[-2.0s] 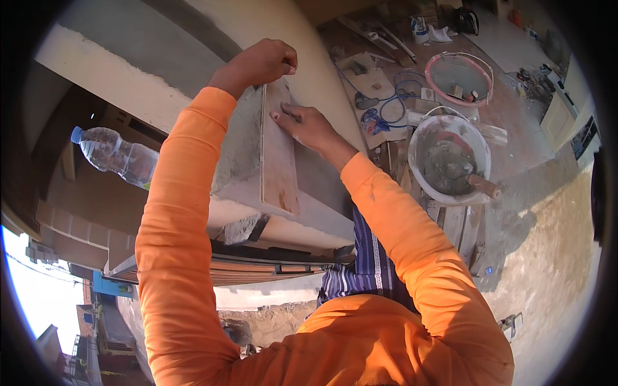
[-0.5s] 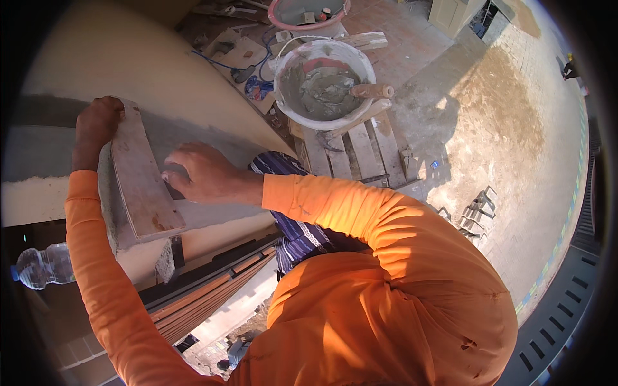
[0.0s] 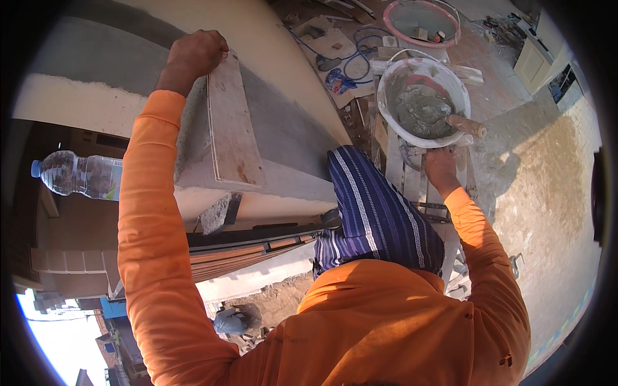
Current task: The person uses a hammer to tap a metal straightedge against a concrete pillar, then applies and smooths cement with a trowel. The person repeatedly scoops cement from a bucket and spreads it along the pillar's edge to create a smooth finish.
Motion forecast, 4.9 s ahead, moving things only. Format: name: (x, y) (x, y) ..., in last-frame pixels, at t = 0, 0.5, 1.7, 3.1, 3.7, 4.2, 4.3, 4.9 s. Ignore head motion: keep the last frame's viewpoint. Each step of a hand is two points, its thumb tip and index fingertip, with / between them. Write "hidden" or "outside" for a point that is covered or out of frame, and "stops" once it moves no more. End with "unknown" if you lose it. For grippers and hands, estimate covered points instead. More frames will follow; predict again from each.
claw hammer with wooden handle: (439, 144) (440, 165) (272, 69) (267, 90) (267, 90) (270, 70) (265, 74) (286, 58)
left hand: (218, 53)/(218, 51) (220, 51)/(221, 49) (220, 54)/(220, 52) (222, 55)/(215, 44) (221, 91)/(210, 81) (219, 91)/(206, 74) stops
right hand: (428, 154)/(427, 140) (429, 166)/(432, 148) (259, 64)/(268, 75) (233, 110)/(256, 92) (237, 102)/(256, 92) (256, 64)/(264, 75) (253, 69)/(262, 80) (267, 56)/(273, 67)

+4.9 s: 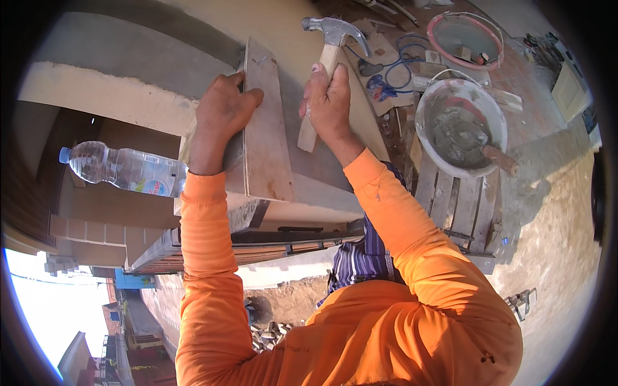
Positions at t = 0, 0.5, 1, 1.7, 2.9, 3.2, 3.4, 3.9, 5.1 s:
claw hammer with wooden handle: (324, 73) (311, 80) (305, 83) (309, 85) (331, 135) (337, 137) (340, 134) (346, 134) (317, 102)
left hand: (254, 97)/(242, 80) (256, 93)/(245, 79) (254, 95)/(242, 78) (254, 91)/(244, 78) (210, 151)/(188, 124) (256, 175)/(223, 163) (252, 170)/(224, 159) (244, 173)/(223, 158) (246, 174)/(230, 158)
right hand: (305, 67)/(312, 78) (297, 72)/(303, 84) (295, 69)/(302, 81) (293, 78)/(301, 88) (312, 131)/(322, 138) (319, 132)/(326, 137) (323, 128)/(331, 134) (330, 126)/(337, 132) (301, 95)/(309, 103)

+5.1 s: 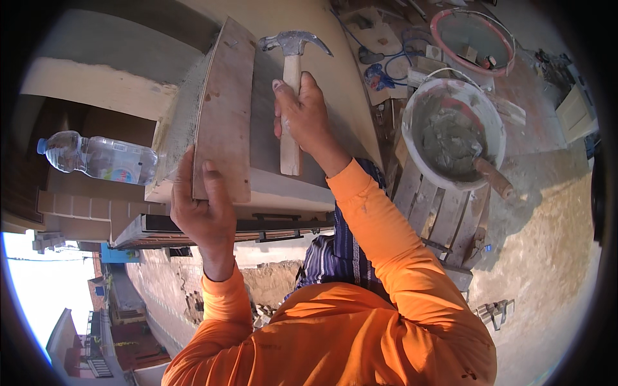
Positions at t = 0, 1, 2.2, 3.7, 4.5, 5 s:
claw hammer with wooden handle: (292, 91) (285, 71) (356, 163) (356, 162) (351, 160) (346, 164)
left hand: (205, 168)/(191, 150) (212, 162)/(194, 145) (307, 285)/(308, 281) (312, 282)/(312, 283) (278, 307)/(278, 306) (150, 172)/(149, 155)
right hand: (275, 83)/(284, 91) (267, 69)/(277, 74) (345, 151)/(348, 153) (344, 151)/(348, 153) (338, 153)/(344, 156) (332, 161)/(338, 161)

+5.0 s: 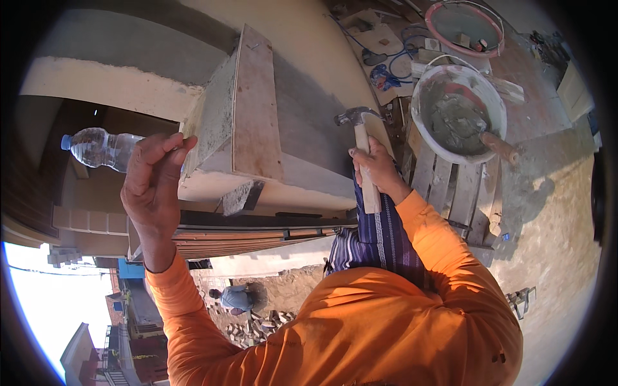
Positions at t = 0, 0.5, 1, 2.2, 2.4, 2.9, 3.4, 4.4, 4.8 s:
claw hammer with wooden handle: (364, 152) (373, 153) (357, 144) (323, 133) (346, 126) (331, 128) (336, 132) (342, 129) (314, 144)
small metal nail: (187, 139) (271, 104) (268, 101) stops
left hand: (186, 156)/(186, 140) (262, 106)/(262, 101) (260, 106)/(258, 102) (256, 104)/(258, 98) (257, 104)/(260, 98) (255, 104)/(256, 99) stops
right hand: (351, 151)/(356, 151) (359, 154)/(363, 155) (350, 159)/(343, 149) (314, 140)/(314, 144) (325, 129)/(324, 135) (319, 135)/(318, 139) (311, 143)/(313, 145) (324, 132)/(324, 135) (298, 155)/(301, 155)

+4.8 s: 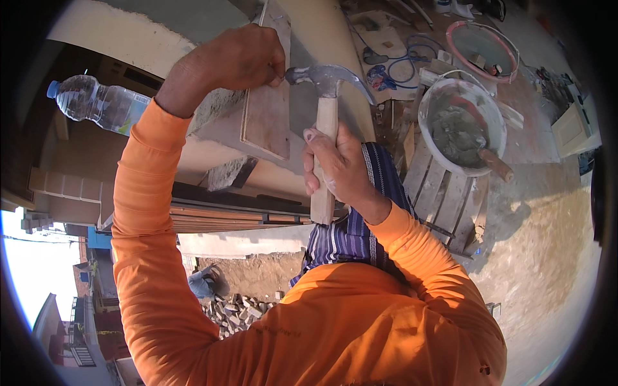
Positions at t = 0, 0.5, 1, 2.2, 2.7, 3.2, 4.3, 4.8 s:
claw hammer with wooden handle: (326, 127) (375, 117) (357, 118) (324, 123) (410, 197) (448, 198) (446, 189) (450, 193)
left hand: (266, 76)/(268, 75) (268, 85)/(262, 76) (257, 103)/(259, 67) (256, 105)/(261, 68) (244, 64)/(243, 38) (282, 311)/(307, 303) (187, 125)/(185, 108) (163, 181)/(175, 173)
right hand: (308, 136)/(310, 136) (357, 118)/(355, 120) (334, 119)/(332, 122) (306, 129)/(307, 131) (406, 210)/(413, 207) (447, 209)/(453, 192) (449, 199)/(453, 187) (488, 137)/(488, 133)

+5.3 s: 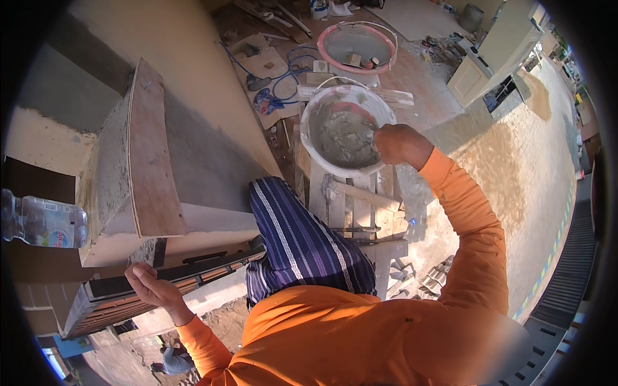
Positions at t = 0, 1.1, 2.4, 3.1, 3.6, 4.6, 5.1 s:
cement trowel with wooden handle: (371, 144) (384, 122) (363, 147) (266, 66) (126, 98) (145, 132) (133, 114)
left hand: (133, 269)/(145, 270) (321, 193)/(306, 174) (336, 178)/(318, 157) (119, 347)/(115, 319) (69, 263)/(68, 261) stops
right hand: (386, 155)/(388, 151) (414, 127)/(408, 115) (397, 152)/(392, 148) (341, 79)/(318, 57) (169, 36)/(160, 40) (207, 59)/(169, 68) (185, 41)/(162, 45)

